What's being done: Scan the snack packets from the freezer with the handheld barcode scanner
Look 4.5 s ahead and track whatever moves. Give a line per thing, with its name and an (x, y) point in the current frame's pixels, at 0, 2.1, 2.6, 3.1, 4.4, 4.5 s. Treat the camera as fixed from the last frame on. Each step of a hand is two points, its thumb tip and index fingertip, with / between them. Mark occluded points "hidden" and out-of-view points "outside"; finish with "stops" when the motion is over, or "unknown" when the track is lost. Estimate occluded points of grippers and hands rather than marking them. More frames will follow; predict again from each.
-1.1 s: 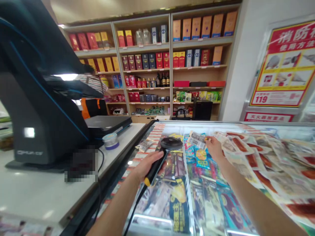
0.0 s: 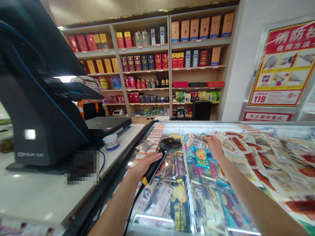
black and yellow barcode scanner: (161, 155) (160, 165) (160, 171) (175, 181) (164, 177) (164, 178)
clear packet of red snack: (197, 141) hidden (180, 151) hidden (188, 155) (188, 155)
left hand: (162, 154)/(167, 157) (158, 156)/(169, 161) (159, 160)/(168, 166) (175, 172)/(185, 177) (165, 169)/(172, 176) (165, 170)/(172, 176)

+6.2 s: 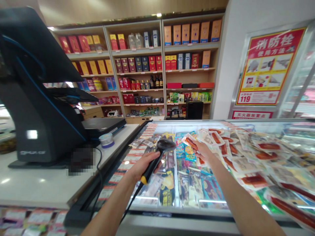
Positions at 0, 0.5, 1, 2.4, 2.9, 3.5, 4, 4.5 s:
black and yellow barcode scanner: (157, 157) (162, 156) (164, 154) (120, 162) (150, 158) (158, 161) (160, 161) (157, 160)
clear packet of red snack: (190, 142) (188, 144) (186, 146) (148, 148) (150, 150) (152, 152) stops
clear packet of red snack: (201, 159) (201, 159) (201, 159) (201, 159) (199, 155) (192, 148) (190, 147) (185, 148)
left hand: (159, 153)/(162, 160) (165, 150)/(167, 157) (167, 149)/(170, 155) (124, 156)/(127, 160) (153, 151)/(156, 160) (160, 154)/(165, 160) (163, 155)/(165, 162) (160, 154)/(164, 161)
right hand: (192, 140)/(193, 145) (191, 142)/(189, 144) (190, 143)/(189, 144) (160, 144)/(160, 145) (196, 158)/(202, 156) (190, 150)/(193, 143) (188, 149)/(191, 142) (184, 150)/(188, 142)

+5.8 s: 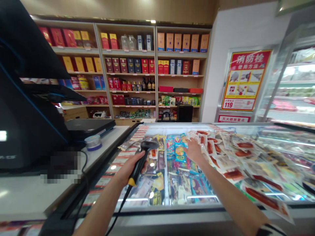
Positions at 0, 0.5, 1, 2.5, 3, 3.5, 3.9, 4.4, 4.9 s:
black and yellow barcode scanner: (142, 158) (151, 161) (150, 167) (148, 158) (150, 160) (153, 157) (151, 158) (151, 156) (148, 158)
whitish snack packet: (202, 153) (193, 154) (182, 141) (180, 146) (179, 143) (179, 145) (179, 145) (178, 145) (169, 156)
left hand: (144, 153)/(147, 161) (154, 153)/(157, 160) (153, 162)/(155, 170) (150, 154)/(151, 162) (152, 151)/(157, 158) (156, 156)/(155, 162) (155, 156)/(155, 160) (154, 156)/(154, 160) (151, 157)/(150, 163)
right hand: (184, 147)/(186, 141) (191, 150)/(196, 140) (185, 137)/(184, 135) (181, 141)/(181, 141) (181, 146)/(182, 143) (180, 147)/(180, 144) (179, 147)/(180, 144) (180, 147)/(180, 145) (171, 159)/(171, 154)

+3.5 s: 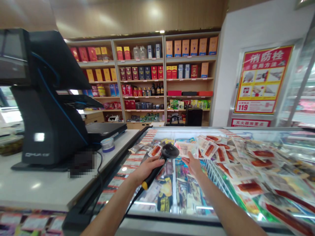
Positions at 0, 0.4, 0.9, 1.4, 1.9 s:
whitish snack packet: (187, 150) (186, 150) (185, 149) (177, 160) (180, 151)
right hand: (188, 151)/(188, 149) (188, 152)/(188, 149) (188, 152)/(188, 149) (179, 164)/(179, 159) (182, 154)/(184, 155)

